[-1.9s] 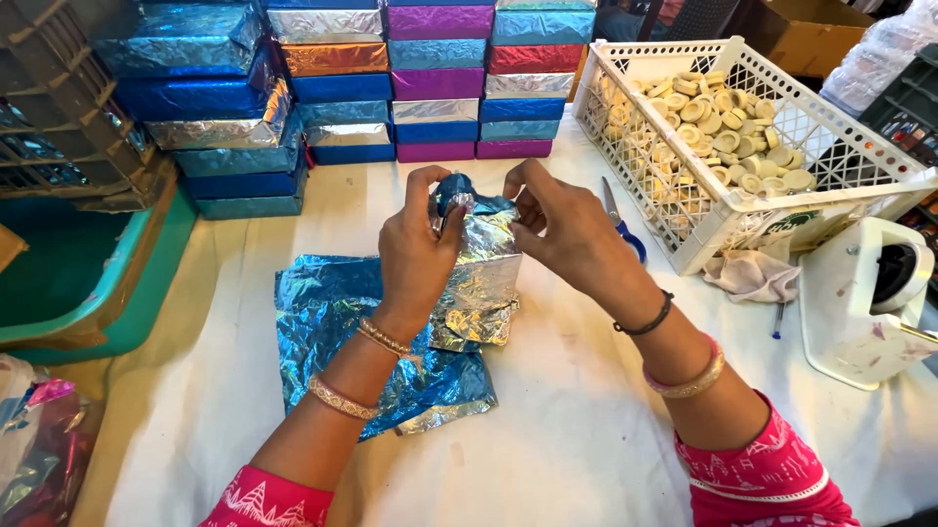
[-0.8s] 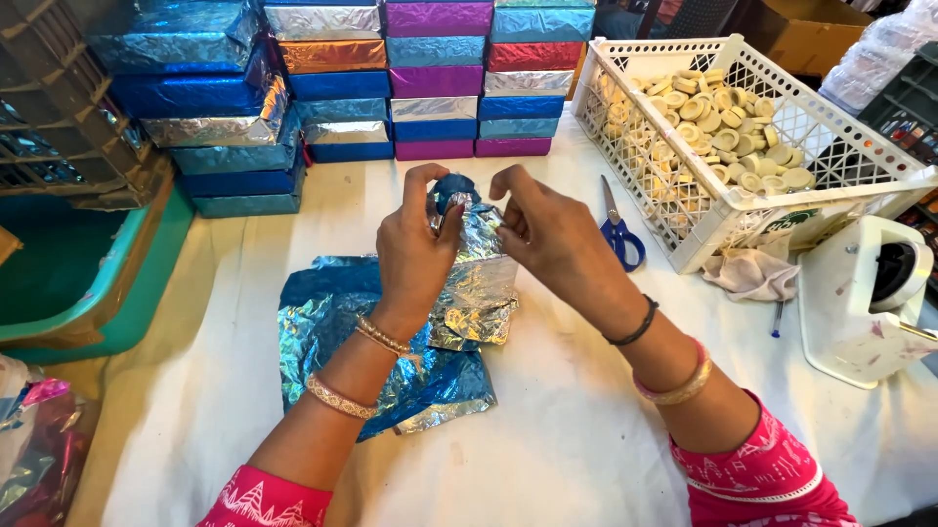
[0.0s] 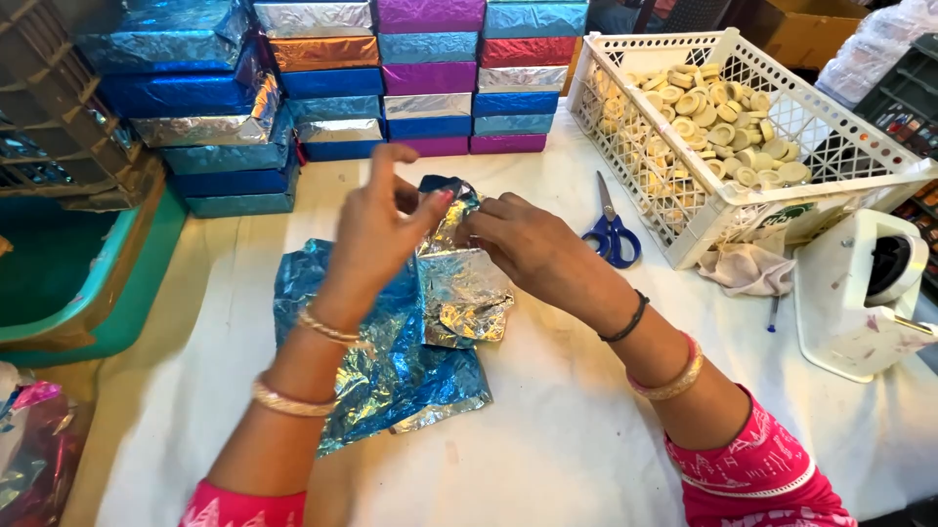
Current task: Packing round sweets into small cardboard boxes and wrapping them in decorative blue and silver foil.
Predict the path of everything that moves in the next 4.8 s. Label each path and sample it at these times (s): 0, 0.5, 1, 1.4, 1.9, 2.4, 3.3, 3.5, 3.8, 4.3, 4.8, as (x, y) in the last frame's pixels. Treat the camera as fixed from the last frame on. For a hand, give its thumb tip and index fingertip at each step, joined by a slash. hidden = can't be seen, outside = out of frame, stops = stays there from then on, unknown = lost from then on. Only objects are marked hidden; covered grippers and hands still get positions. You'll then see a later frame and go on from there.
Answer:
left hand: (442, 194)/(409, 154) (432, 238)/(408, 233) (432, 231)/(416, 219) (437, 236)/(439, 225) (445, 253)/(460, 243) (456, 260)/(465, 251) (439, 211)/(435, 179) (440, 209)/(437, 183) (457, 218)/(438, 192) (460, 217)/(437, 197) (445, 205)/(444, 182)
right hand: (485, 252)/(461, 240) (492, 252)/(445, 236) (489, 250)/(442, 232) (493, 234)/(478, 197) (502, 225)/(496, 190) (498, 211)/(488, 178) (467, 198)/(468, 196) (479, 195)/(474, 185) (469, 200)/(468, 190) (490, 195)/(473, 183) (473, 198)/(472, 192)

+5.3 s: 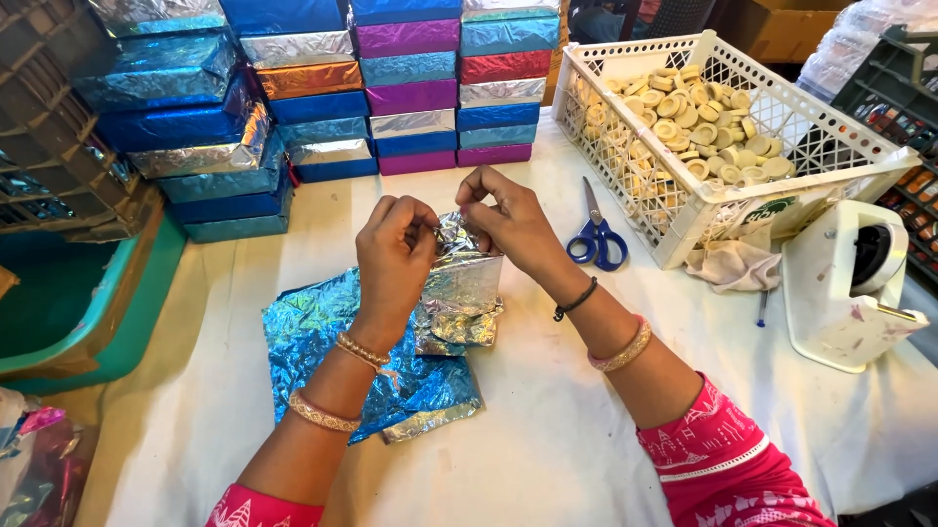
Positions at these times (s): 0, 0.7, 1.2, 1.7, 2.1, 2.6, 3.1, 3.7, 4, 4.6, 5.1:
left hand: (429, 225)/(433, 224) (424, 216)/(414, 202) (441, 236)/(439, 213) (448, 234)/(437, 221) (442, 239)/(437, 224) (439, 240)/(432, 225) (432, 238)/(434, 226) (438, 240)/(430, 215) (439, 242)/(435, 220) (441, 242)/(433, 217) (430, 246)/(434, 234)
right hand: (464, 209)/(464, 203) (452, 227)/(458, 222) (472, 220)/(463, 205) (462, 232)/(462, 220) (461, 239)/(458, 223) (479, 221)/(465, 222) (465, 231)/(454, 213) (458, 235)/(452, 221) (450, 235)/(453, 223) (455, 235)/(458, 224) (456, 246)/(462, 231)

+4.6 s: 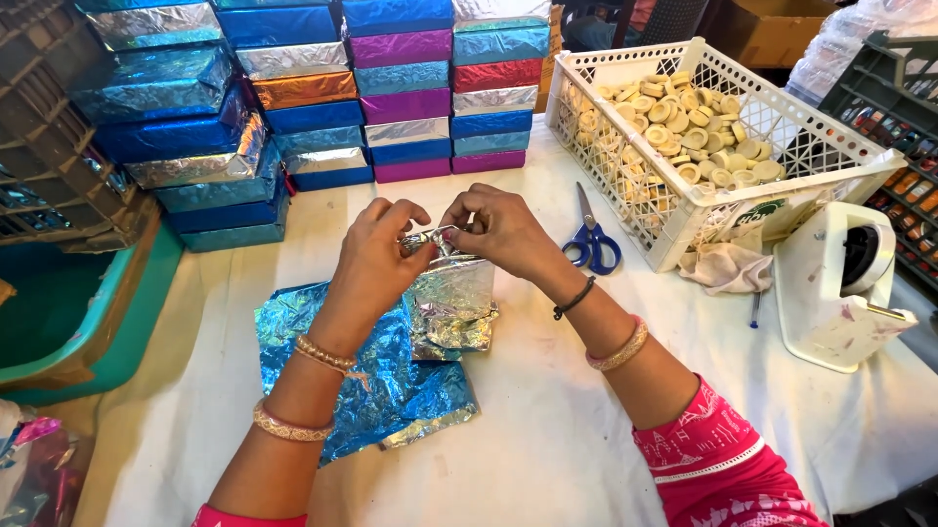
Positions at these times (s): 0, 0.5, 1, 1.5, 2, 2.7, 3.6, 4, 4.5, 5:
left hand: (434, 246)/(426, 221) (424, 250)/(428, 238) (425, 263)/(431, 256) (426, 283)/(429, 263) (428, 287)/(452, 259) (430, 286)/(450, 264) (436, 282)/(448, 251) stops
right hand: (448, 239)/(451, 228) (449, 249)/(455, 234) (467, 255)/(460, 251) (479, 268)/(465, 256) (475, 262)/(471, 252) (704, 238)/(713, 231) (888, 286)/(899, 291) (892, 283)/(902, 284) (904, 292)/(908, 294) (898, 308)/(933, 305)

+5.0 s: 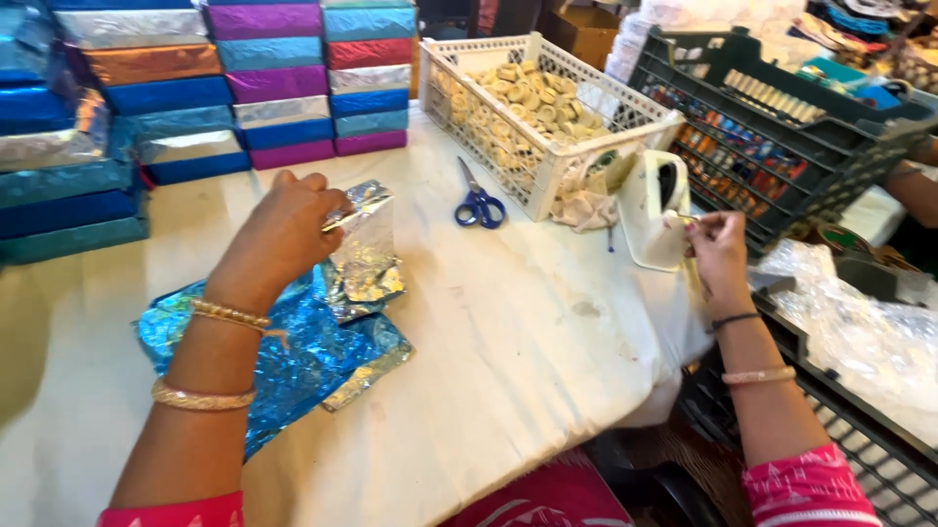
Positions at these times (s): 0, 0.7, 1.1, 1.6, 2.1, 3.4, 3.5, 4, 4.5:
left hand: (336, 236)/(347, 210) (339, 239)/(348, 217) (336, 238)/(344, 208) (338, 234)/(346, 212) (338, 236)/(343, 214) (342, 236)/(348, 211) (342, 234)/(346, 212) (341, 233)/(349, 210) (350, 237)/(343, 184)
right hand: (689, 223)/(707, 218) (688, 230)/(695, 231) (690, 228)/(690, 231) (685, 234)/(688, 237) (453, 195)/(461, 193) (362, 206)/(369, 177) (367, 204)/(377, 182) (367, 204)/(370, 185) (376, 203)/(375, 180)

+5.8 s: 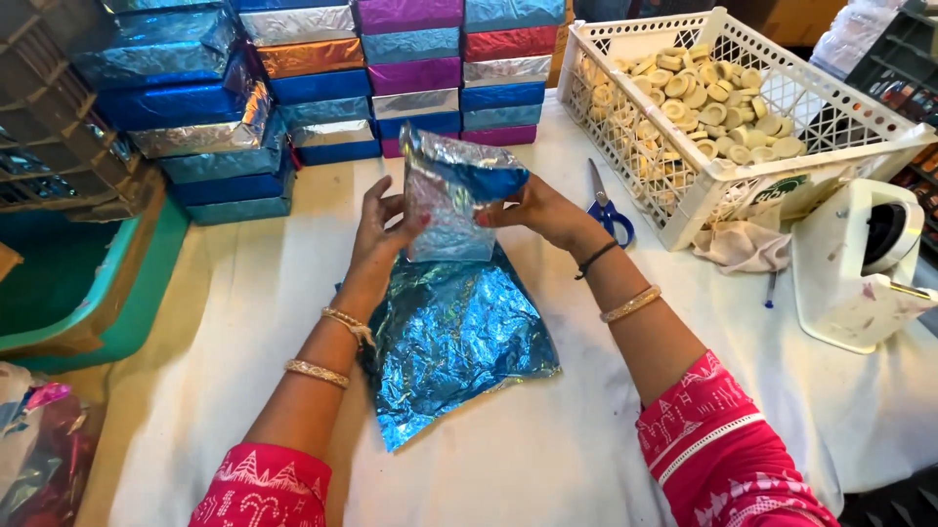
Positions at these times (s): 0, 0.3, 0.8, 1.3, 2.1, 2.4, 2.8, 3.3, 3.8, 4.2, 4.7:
small box wrapped in silver foil: (454, 198) (446, 227) (447, 232) (450, 234) stops
left hand: (416, 213)/(382, 177) (445, 236)/(414, 169) (451, 241)/(419, 169) (453, 243)/(421, 172) (450, 226)/(422, 174) (447, 214)/(430, 182) (447, 208)/(439, 194) (450, 206)/(440, 195) (449, 207)/(440, 196) (420, 196)/(404, 176) (409, 182)/(413, 158)
right hand: (482, 221)/(488, 201) (479, 257)/(462, 186) (492, 220)/(470, 179) (486, 225)/(479, 207) (491, 232)/(479, 186) (470, 194)/(483, 172) (484, 219)/(493, 173) (489, 159)/(513, 124) (475, 219)/(485, 144) stops

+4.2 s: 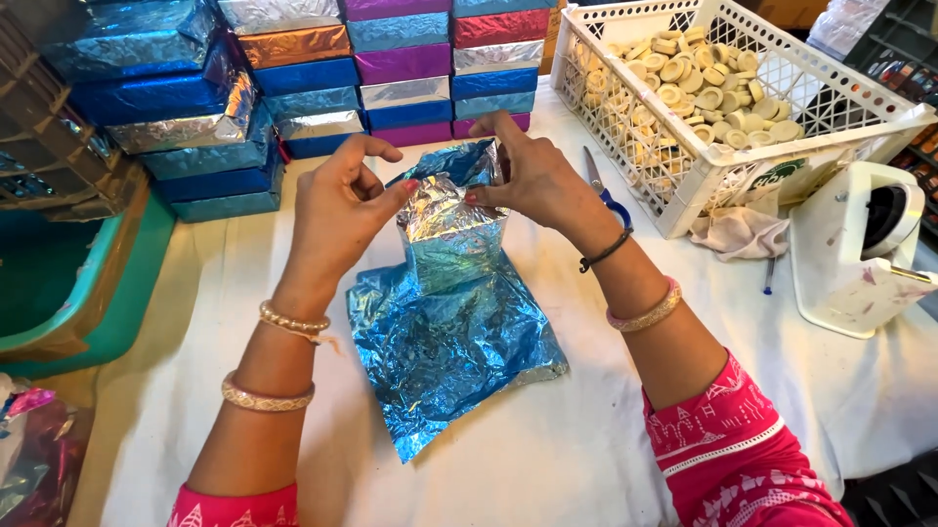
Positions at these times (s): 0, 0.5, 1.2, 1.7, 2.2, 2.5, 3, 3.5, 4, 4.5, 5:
left hand: (411, 183)/(394, 162) (399, 168)/(403, 143) (428, 183)/(413, 162) (469, 233)/(459, 214) (472, 239)/(462, 200) (473, 237)/(462, 207) (470, 238)/(460, 207) (465, 240)/(455, 214) (419, 209)/(424, 181) (409, 216)/(375, 216) (425, 219)/(420, 205)
right hand: (466, 204)/(477, 136) (467, 206)/(478, 135) (463, 203)/(477, 142) (463, 197)/(479, 145) (476, 150)/(484, 116) (472, 164)/(494, 112) (477, 186)/(474, 133) (464, 181)/(464, 140) (461, 193)/(454, 163) (458, 216)/(442, 209) (452, 216)/(436, 179)

